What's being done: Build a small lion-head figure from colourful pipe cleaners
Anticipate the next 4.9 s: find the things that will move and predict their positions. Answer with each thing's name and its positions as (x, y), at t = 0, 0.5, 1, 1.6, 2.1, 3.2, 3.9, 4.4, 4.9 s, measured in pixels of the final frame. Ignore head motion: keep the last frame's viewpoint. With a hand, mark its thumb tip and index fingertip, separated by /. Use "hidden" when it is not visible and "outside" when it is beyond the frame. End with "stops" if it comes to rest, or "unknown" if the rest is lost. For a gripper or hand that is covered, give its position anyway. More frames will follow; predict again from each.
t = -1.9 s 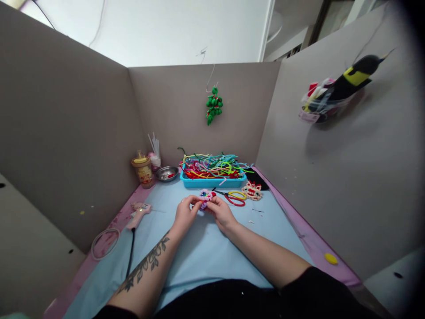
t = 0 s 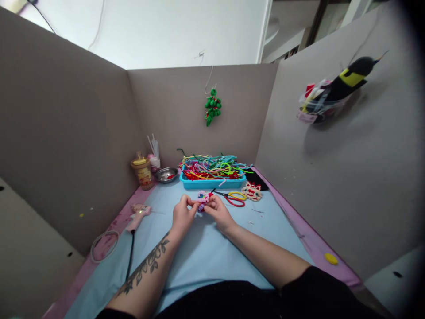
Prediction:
left hand: (197, 203)/(191, 206) (198, 204)/(193, 206) (200, 206)/(197, 207) (199, 205)/(193, 203) (200, 203)/(193, 203) (202, 205)/(204, 202) (201, 202)/(193, 197) (200, 201)/(191, 193) (204, 205)/(196, 191)
right hand: (205, 207)/(209, 203) (207, 203)/(208, 203) (208, 202)/(207, 200) (205, 205)/(208, 207) (207, 204)/(208, 203) (218, 201)/(217, 194) (217, 203)/(213, 193) (215, 206)/(210, 192) (211, 204)/(210, 194)

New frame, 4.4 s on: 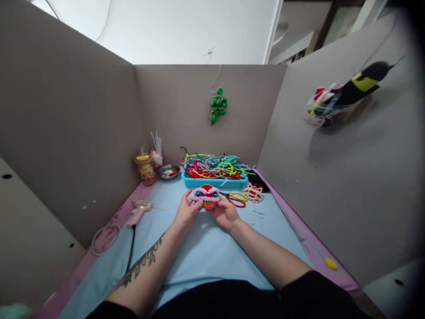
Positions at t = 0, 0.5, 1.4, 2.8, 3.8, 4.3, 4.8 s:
left hand: (202, 199)/(193, 191) (206, 203)/(197, 190) (203, 201)/(197, 191) (204, 201)/(196, 191) (204, 202)/(201, 196) (201, 206)/(199, 202) (202, 207)/(206, 204)
right hand: (216, 205)/(212, 191) (212, 203)/(212, 193) (211, 204)/(211, 192) (211, 203)/(207, 203) (209, 206)/(206, 207) stops

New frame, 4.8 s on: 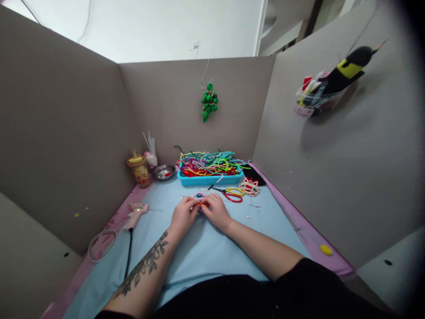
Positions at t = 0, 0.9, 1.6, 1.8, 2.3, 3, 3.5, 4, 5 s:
left hand: (199, 206)/(202, 202) (197, 206)/(202, 204) (198, 205)/(202, 204) (198, 205)/(201, 205) (198, 205)/(201, 203) (198, 205)/(201, 205) (197, 198)/(190, 198) (197, 199)/(191, 195) (198, 199)/(191, 192)

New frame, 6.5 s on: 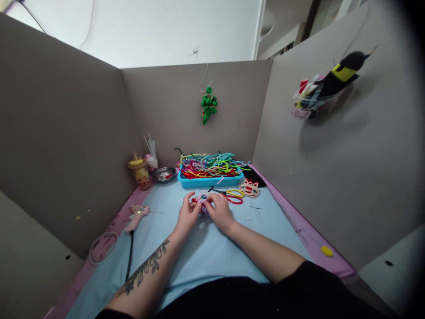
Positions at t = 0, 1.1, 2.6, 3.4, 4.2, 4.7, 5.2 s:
pink pipe-cleaner lion head: (201, 203) (200, 204) (198, 196) (198, 197) (199, 196) (193, 190) (197, 192)
left hand: (203, 203)/(196, 194) (196, 198)/(190, 196) (199, 204)/(193, 191) (200, 204)/(194, 191) (199, 202)/(193, 191) (190, 201)/(184, 187) (194, 203)/(188, 189)
right hand: (206, 202)/(207, 203) (205, 203)/(203, 202) (207, 203)/(205, 201) (206, 203)/(202, 202) (207, 202)/(206, 198) (202, 202)/(197, 209) (206, 200)/(206, 206)

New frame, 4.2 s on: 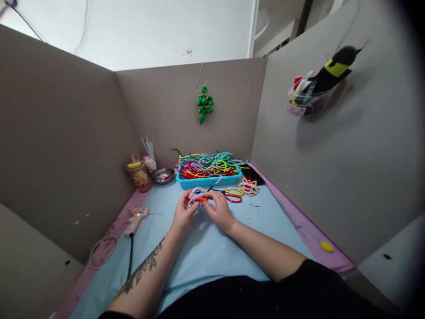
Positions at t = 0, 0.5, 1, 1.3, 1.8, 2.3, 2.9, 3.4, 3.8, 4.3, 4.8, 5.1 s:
left hand: (197, 203)/(192, 192) (189, 201)/(182, 188) (192, 203)/(186, 189) (192, 202)/(189, 188) (192, 201)/(189, 189) (196, 204)/(191, 191) (196, 203)/(190, 191) (198, 203)/(194, 193) stops
right hand: (206, 202)/(205, 198) (201, 202)/(197, 209) (205, 200)/(205, 206) (206, 200)/(211, 206) (206, 203)/(207, 209) (205, 203)/(208, 207) (205, 201)/(208, 204) (204, 204)/(204, 207) (205, 203)/(205, 205) (207, 202)/(203, 202) stops

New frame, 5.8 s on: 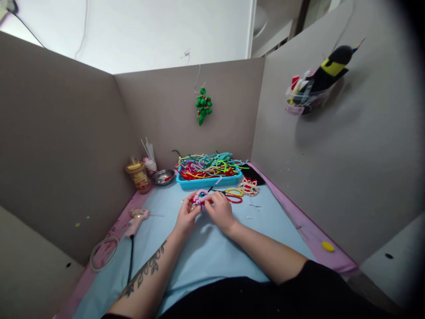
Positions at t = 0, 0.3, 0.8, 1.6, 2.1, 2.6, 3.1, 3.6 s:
left hand: (200, 206)/(196, 194) (199, 206)/(195, 193) (194, 201)/(195, 195) (193, 199)/(192, 197) (195, 200)/(193, 197) stops

